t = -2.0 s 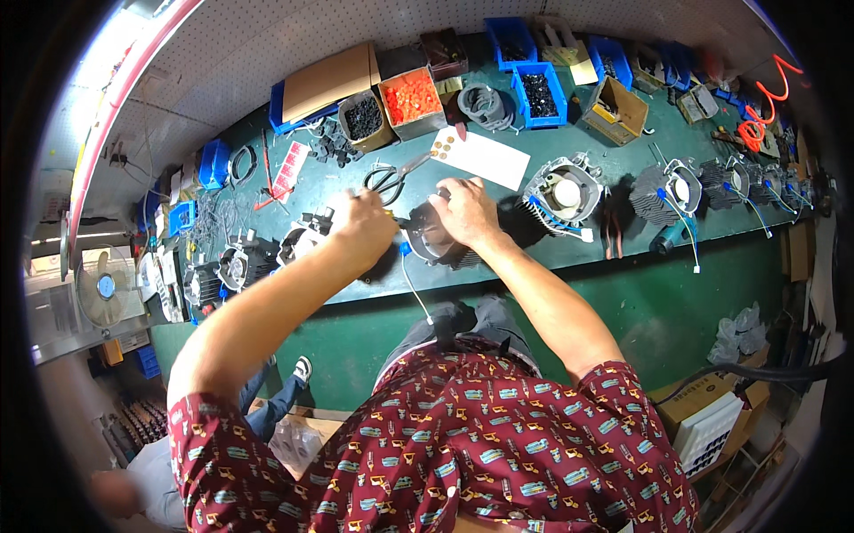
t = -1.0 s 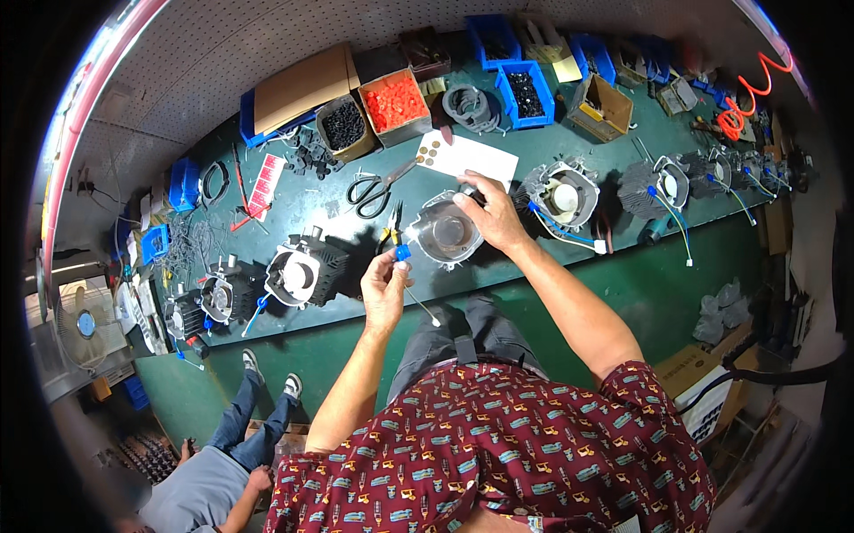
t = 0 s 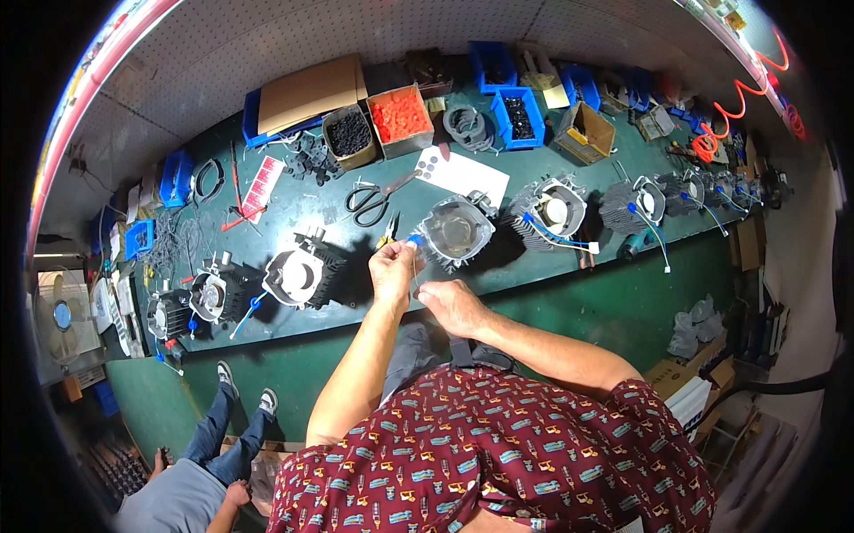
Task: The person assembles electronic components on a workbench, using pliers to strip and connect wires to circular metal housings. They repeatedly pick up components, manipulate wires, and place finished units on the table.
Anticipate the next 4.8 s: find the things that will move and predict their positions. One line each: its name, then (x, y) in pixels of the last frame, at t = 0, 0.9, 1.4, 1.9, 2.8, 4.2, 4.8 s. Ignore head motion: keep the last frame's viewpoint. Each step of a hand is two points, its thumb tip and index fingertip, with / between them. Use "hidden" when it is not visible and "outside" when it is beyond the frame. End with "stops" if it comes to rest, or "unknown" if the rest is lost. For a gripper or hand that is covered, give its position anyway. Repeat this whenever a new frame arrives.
finned metal housing with wires: (455, 231) (446, 232) (445, 241) (437, 239) (418, 252) (443, 244) (443, 248)
left hand: (412, 244)/(412, 246) (408, 234)/(408, 232) (402, 245)/(401, 239) (395, 257)/(391, 240) (390, 255)/(389, 256) (405, 263)/(400, 272) (398, 272)/(390, 267)
right hand: (422, 295)/(428, 302) (461, 243)/(463, 229) (452, 215)/(460, 199) (448, 212)/(457, 198) unknown

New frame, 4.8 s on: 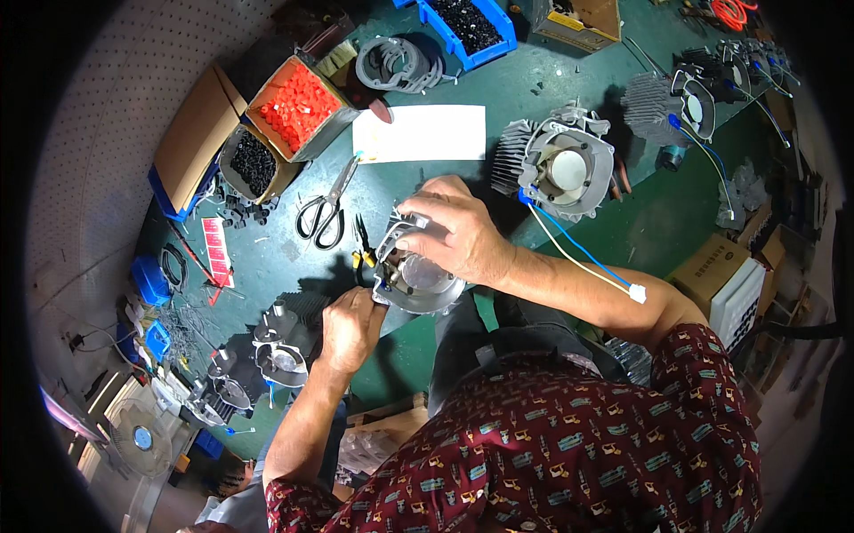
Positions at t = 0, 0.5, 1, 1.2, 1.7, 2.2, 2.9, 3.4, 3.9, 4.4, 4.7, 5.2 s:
finned metal housing with wires: (420, 266) (422, 278) (423, 277) (420, 269) (406, 268) (406, 269) (405, 267) (407, 269) (399, 267) (396, 270) (398, 271) (407, 279)
left hand: (381, 306)/(370, 306) (388, 308)/(392, 322) (393, 308)/(396, 320) (385, 305)/(378, 304) (370, 296)/(371, 300) (368, 294)/(376, 305) (362, 296)/(378, 306) (372, 303)/(371, 298) (362, 294)/(367, 291) (358, 298)/(357, 292) (367, 296)/(373, 299) (368, 304)/(377, 317)
right hand: (410, 243)/(408, 209) (406, 261)/(404, 226) (406, 256)/(402, 220) (408, 246)/(405, 212) (395, 243)/(394, 210) (392, 247)/(391, 214) (392, 244)/(391, 210) (398, 240)/(397, 208) (393, 241)/(392, 209) (389, 245)/(389, 212) (388, 245)/(390, 211) (391, 252)/(389, 221)

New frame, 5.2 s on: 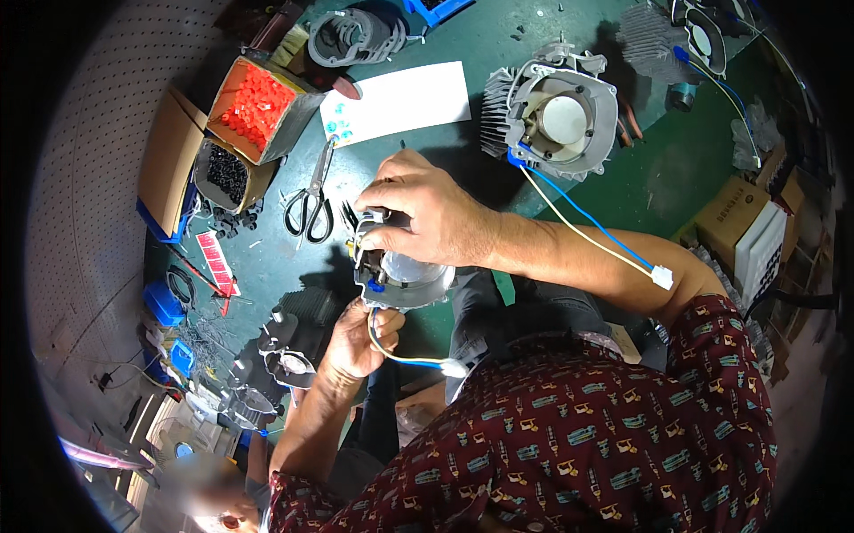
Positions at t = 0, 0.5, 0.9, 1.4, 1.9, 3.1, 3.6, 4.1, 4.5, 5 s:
finned metal housing with wires: (404, 264) (407, 263) (401, 253) (402, 252) (399, 244) (413, 232) stops
finned metal housing with wires: (292, 360) (292, 360) (292, 360) (292, 360) (292, 360) (307, 319) (308, 318) (309, 324) (312, 334) (313, 336)
left hand: (366, 298)/(377, 310) (372, 298)/(385, 314) (367, 294)/(381, 295) (377, 288)/(368, 289) (377, 283)/(385, 273) (313, 362)/(313, 358) (303, 332)/(306, 327) (303, 343)/(304, 334) (306, 356)/(305, 352) (315, 359)/(305, 347)
right hand: (374, 243)/(365, 212) (373, 242)/(360, 211) (367, 235)/(355, 203) (370, 232)/(361, 199) (371, 215)/(361, 169) (328, 380)/(335, 379) (332, 393)/(342, 386) (277, 334)/(257, 301) (280, 337)/(269, 316) (279, 340)/(268, 319)

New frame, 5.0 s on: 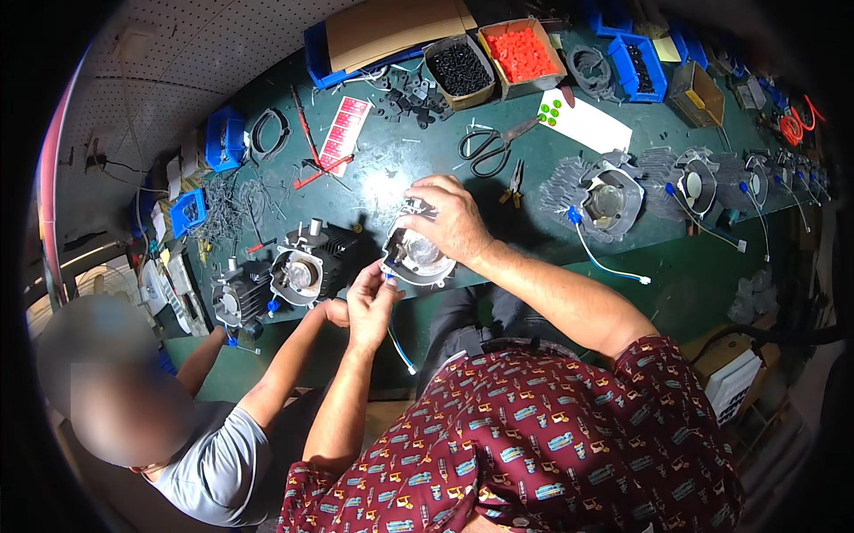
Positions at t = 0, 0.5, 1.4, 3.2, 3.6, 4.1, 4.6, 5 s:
left hand: (392, 279)/(388, 262) (393, 280)/(389, 271) (394, 279)/(389, 272) (392, 275)/(396, 285) (385, 270)/(387, 285) (394, 274)/(402, 281) (400, 277)/(397, 277) (298, 314)/(281, 300)
right hand: (405, 222)/(410, 196) (403, 227)/(408, 199) (404, 224)/(412, 196) (407, 224)/(412, 196) (407, 225)/(411, 196) (406, 221)/(410, 196) (403, 219)/(406, 191) (399, 243)/(393, 216)

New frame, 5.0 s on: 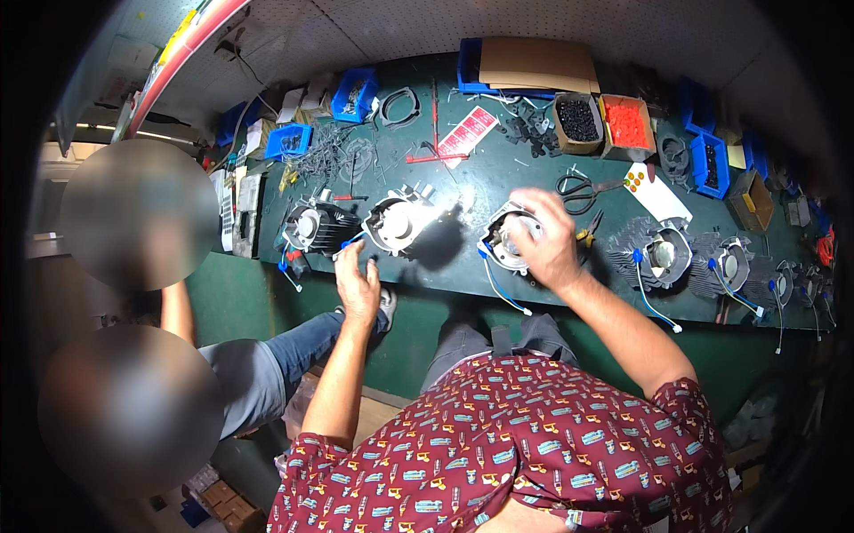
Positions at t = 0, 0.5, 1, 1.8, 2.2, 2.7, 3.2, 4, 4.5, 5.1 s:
left hand: (371, 262)/(363, 242) (374, 255)/(374, 245) (362, 262)/(368, 259) (388, 230)/(387, 229) (392, 229)/(390, 223) (376, 240)/(383, 238) (371, 244)/(374, 243) stops
right hand: (510, 223)/(514, 199) (385, 284)/(394, 274) (359, 289)/(358, 296) (355, 286)/(367, 291) (350, 294)/(364, 298) (406, 200)/(419, 178) (396, 213)/(406, 192) stops

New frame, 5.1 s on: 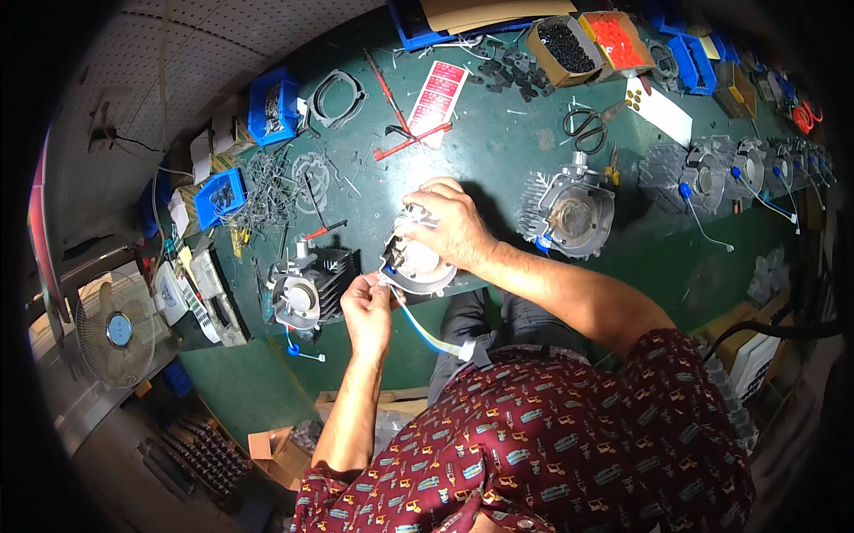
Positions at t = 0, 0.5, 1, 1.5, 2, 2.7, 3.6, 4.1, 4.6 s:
left hand: (385, 281)/(390, 278) (384, 278)/(384, 276) (385, 277)/(388, 286) (388, 277)/(383, 272) (387, 279)/(377, 265) (387, 277)/(383, 269) (383, 275)/(383, 274) (386, 276)/(394, 278) (390, 276)/(384, 280)

